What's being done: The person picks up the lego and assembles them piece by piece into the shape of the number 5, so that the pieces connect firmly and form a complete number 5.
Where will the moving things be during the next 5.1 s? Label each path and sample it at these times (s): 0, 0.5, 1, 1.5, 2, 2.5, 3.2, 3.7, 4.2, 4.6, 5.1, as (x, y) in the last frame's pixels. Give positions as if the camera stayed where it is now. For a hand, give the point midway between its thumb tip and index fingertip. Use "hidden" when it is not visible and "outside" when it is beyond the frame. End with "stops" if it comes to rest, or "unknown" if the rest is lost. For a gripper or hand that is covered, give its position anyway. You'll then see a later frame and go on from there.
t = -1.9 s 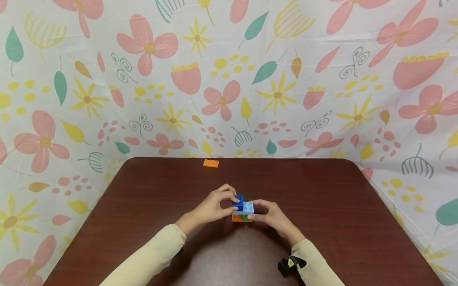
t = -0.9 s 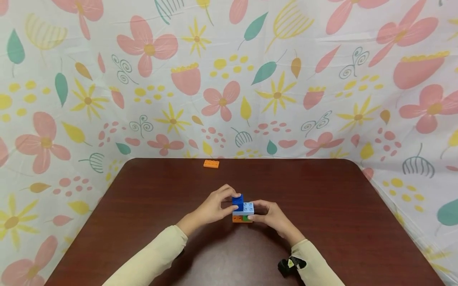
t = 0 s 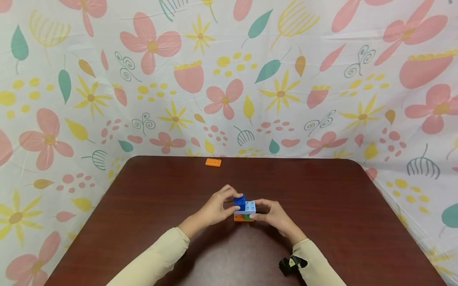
right hand: (257, 210) (258, 210) (257, 210) (257, 210) (257, 211) (258, 210) (265, 193) (259, 173) (251, 162) (242, 161) (231, 163)

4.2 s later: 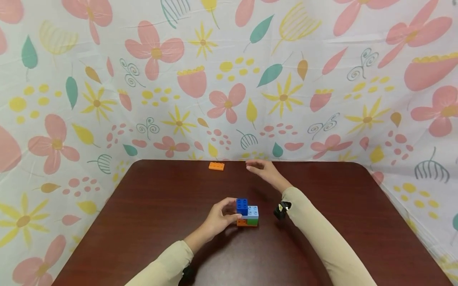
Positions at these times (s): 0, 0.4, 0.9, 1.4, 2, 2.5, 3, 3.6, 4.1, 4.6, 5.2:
flat orange lego plate: (217, 166) (217, 166) (217, 166) (217, 166) (216, 166) (222, 171) (227, 174) (230, 175) (234, 172) (241, 171) (247, 174)
right hand: (254, 165) (245, 164) (234, 166) (229, 170) (228, 172) (233, 174) (239, 178) (241, 177) (245, 175) (249, 172) (254, 175)

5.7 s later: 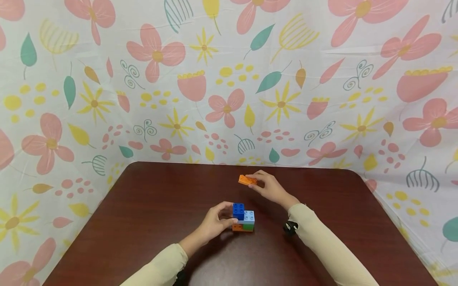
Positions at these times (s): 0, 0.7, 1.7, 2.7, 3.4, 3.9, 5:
flat orange lego plate: (248, 181) (250, 190) (248, 202) (246, 206) stops
right hand: (255, 182) (258, 192) (256, 205) (253, 210) (251, 212) stops

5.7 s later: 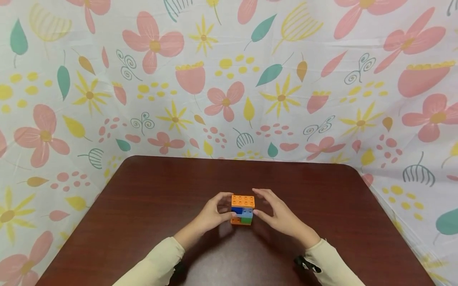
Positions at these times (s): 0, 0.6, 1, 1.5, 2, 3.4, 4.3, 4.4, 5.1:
dark blue square lego brick: (237, 211) (237, 211) (237, 211) (237, 210) (237, 208) (236, 189) (236, 181) stops
flat orange lego plate: (243, 201) (243, 201) (243, 201) (243, 201) (243, 199) (242, 179) (241, 172) (241, 172) (239, 175)
light blue, green and orange lego stack: (242, 217) (242, 217) (242, 217) (242, 217) (242, 216) (241, 203) stops
left hand: (243, 204) (244, 200) (243, 200) (242, 202) (241, 200) (241, 179) stops
right hand: (259, 202) (261, 207) (257, 210) (255, 214) (256, 215) (256, 201) stops

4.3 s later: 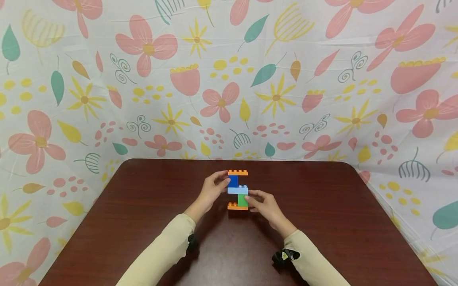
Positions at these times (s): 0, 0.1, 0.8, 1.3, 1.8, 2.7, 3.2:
left hand: (236, 175) (236, 176) (235, 179) (236, 180) (236, 180) (236, 184) (237, 185)

